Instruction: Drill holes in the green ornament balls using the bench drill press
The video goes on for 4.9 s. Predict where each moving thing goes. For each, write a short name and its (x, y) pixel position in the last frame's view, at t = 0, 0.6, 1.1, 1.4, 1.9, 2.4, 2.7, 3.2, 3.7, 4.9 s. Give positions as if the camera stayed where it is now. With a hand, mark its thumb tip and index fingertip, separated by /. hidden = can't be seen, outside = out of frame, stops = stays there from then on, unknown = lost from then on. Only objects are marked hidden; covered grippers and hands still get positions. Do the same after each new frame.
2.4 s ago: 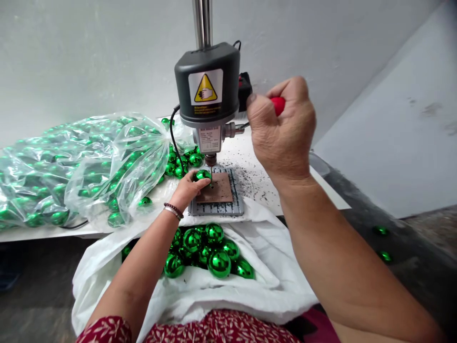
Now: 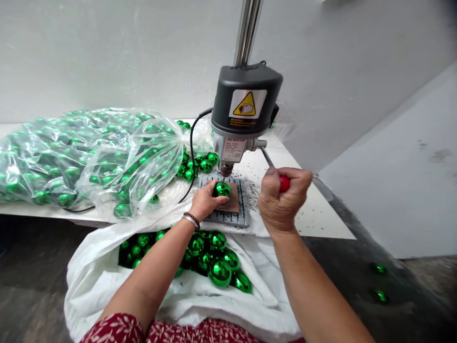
green ornament ball: (222, 191) (198, 202) hidden hidden hidden hidden hidden hidden hidden hidden
green ornament ball: (154, 200) (154, 200) (154, 196) (154, 194) (185, 189) (205, 193) (208, 187) (218, 187) (222, 188) (223, 191)
drill press lever with red knob: (283, 183) (313, 122) (313, 130) (313, 132) (309, 134) (309, 134) (310, 135) (310, 135) (310, 137) (293, 172)
left hand: (227, 198)/(220, 182) (201, 213)/(198, 193) (166, 204)/(174, 201) (158, 202)/(156, 198) (184, 180)/(184, 177) (203, 181)/(206, 188) (210, 186)/(206, 178) (223, 190)/(218, 179) (226, 197)/(222, 180) (228, 200)/(224, 181)
right hand: (270, 171)/(275, 176) (288, 109)/(298, 123) (287, 117)/(292, 129) (288, 118)/(292, 130) (284, 120)/(293, 131) (289, 118)/(295, 131) (287, 119)/(295, 132) (287, 119)/(296, 131) (289, 120)/(296, 134) (278, 158)/(284, 165)

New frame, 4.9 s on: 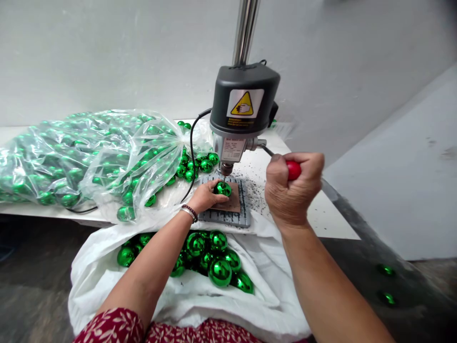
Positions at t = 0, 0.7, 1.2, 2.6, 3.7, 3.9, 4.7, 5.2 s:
green ornament ball: (223, 191) (223, 190) (177, 228) hidden hidden hidden hidden hidden
green ornament ball: (150, 201) (150, 201) (150, 201) (203, 191) (218, 183) (219, 185) (224, 189) (223, 190)
drill press lever with red knob: (292, 171) (294, 166) (309, 125) (307, 134) (306, 136) (306, 135) (305, 140) (301, 155)
left hand: (229, 199)/(224, 181) (228, 199)/(225, 183) (178, 240)/(185, 217) (202, 191)/(201, 182) (225, 187)/(216, 178) (226, 190)/(217, 178) (229, 196)/(221, 180) (230, 196)/(224, 182)
right hand: (276, 157)/(282, 164) (276, 152)/(283, 156) (283, 118)/(294, 125) (282, 122)/(293, 132) (285, 122)/(292, 131) (286, 121)/(293, 131) (284, 127)/(293, 135) (285, 144)/(290, 150)

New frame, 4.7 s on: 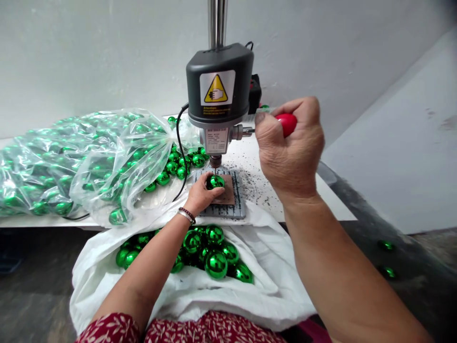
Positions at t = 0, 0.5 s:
drill press lever with red knob: (286, 125) (282, 141)
right hand: (262, 113)/(273, 120) (265, 130)/(271, 136)

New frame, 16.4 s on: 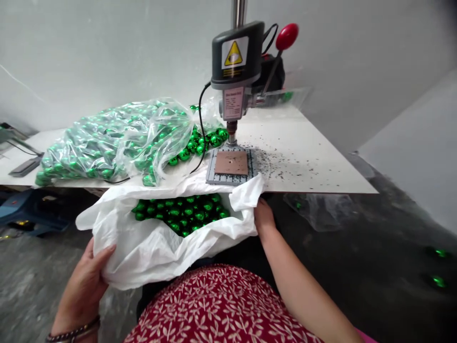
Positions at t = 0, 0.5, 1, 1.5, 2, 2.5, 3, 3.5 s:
green ornament ball: hidden hidden hidden hidden hidden hidden (195, 154) (227, 159)
white sack of green balls: (179, 229) (183, 230) (185, 233) (194, 239) (198, 239) (198, 216) stops
left hand: (122, 244)/(112, 224) (116, 256)/(108, 233) (107, 214)/(104, 206) (167, 203)/(168, 193) unknown

